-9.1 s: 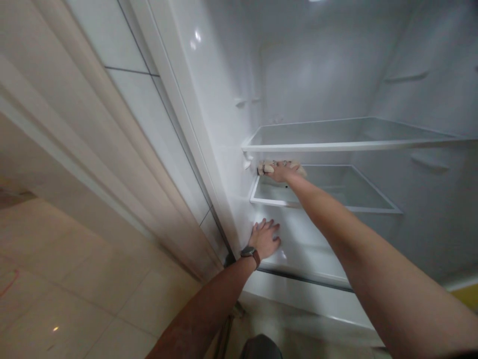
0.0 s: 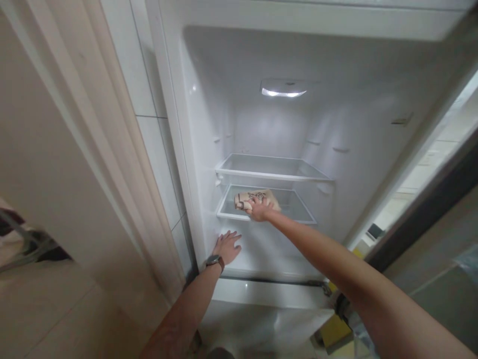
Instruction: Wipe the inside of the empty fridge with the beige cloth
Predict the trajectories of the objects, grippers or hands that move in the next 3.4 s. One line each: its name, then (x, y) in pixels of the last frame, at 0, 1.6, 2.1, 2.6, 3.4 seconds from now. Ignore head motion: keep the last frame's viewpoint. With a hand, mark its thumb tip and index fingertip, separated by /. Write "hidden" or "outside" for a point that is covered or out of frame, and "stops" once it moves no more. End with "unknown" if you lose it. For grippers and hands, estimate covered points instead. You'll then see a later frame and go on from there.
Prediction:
beige patterned cloth: (257, 201) hidden (245, 190) (244, 194) (241, 204)

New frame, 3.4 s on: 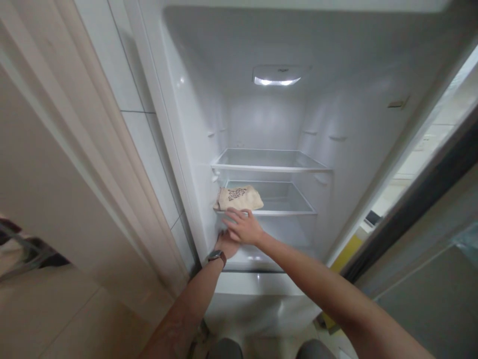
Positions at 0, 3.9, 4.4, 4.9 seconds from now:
beige patterned cloth: (240, 198) (243, 199) (244, 196) (246, 190)
left hand: (239, 239)/(241, 230) (258, 203)/(255, 195) (261, 202)/(262, 196) (264, 195)/(262, 191)
right hand: (230, 232)/(221, 221) (262, 241)/(262, 231) stops

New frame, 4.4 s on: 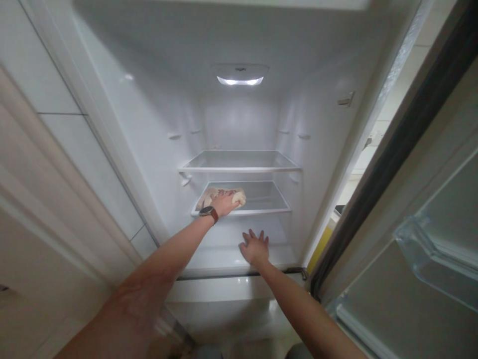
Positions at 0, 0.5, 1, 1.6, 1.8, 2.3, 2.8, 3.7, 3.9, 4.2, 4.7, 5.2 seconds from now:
beige patterned cloth: (221, 198) (224, 193) (227, 186) (229, 189) (232, 193) (239, 201) (243, 193) (248, 185) (248, 187) (250, 191) (256, 201) (264, 199)
left hand: (239, 205)/(240, 198) (242, 197)/(241, 192) (244, 186)/(240, 182) (247, 192)/(245, 186) (249, 196)/(248, 192) (259, 207)/(257, 200) (263, 196)/(259, 188) (266, 187)/(262, 181) (266, 189)/(262, 183) (267, 195)/(265, 190) (278, 209)/(275, 200) (288, 203)/(280, 194)

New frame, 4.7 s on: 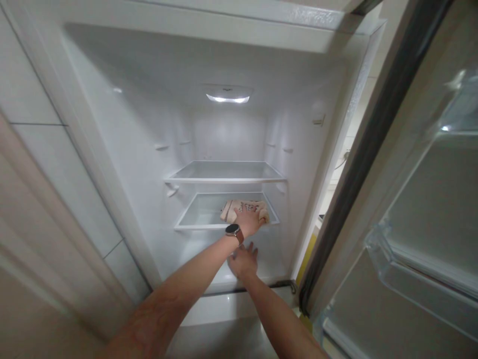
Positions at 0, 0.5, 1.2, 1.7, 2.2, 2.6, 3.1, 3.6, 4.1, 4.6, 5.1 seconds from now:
beige patterned cloth: (245, 211) (253, 209) (251, 197) (247, 196) (207, 196) (224, 196) (247, 198) (238, 199) (229, 200) (248, 204) (207, 205)
left hand: (266, 219)/(264, 210) (277, 213)/(269, 204) (270, 199)/(268, 194) (263, 199)/(261, 194) (226, 197)/(223, 193) (244, 195)/(239, 193) (264, 202)/(262, 197) unknown

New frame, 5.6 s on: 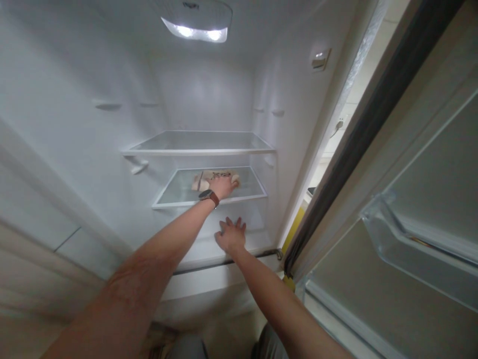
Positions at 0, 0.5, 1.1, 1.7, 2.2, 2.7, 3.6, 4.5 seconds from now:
beige patterned cloth: (216, 181) (236, 182) (185, 185) (225, 184) (235, 186) (190, 191) hidden (206, 200)
left hand: (238, 182)/(232, 182) (255, 187)/(249, 184) (200, 189)/(197, 189) (247, 189)/(241, 186) (252, 195)/(251, 188) (201, 196)/(201, 195) unknown

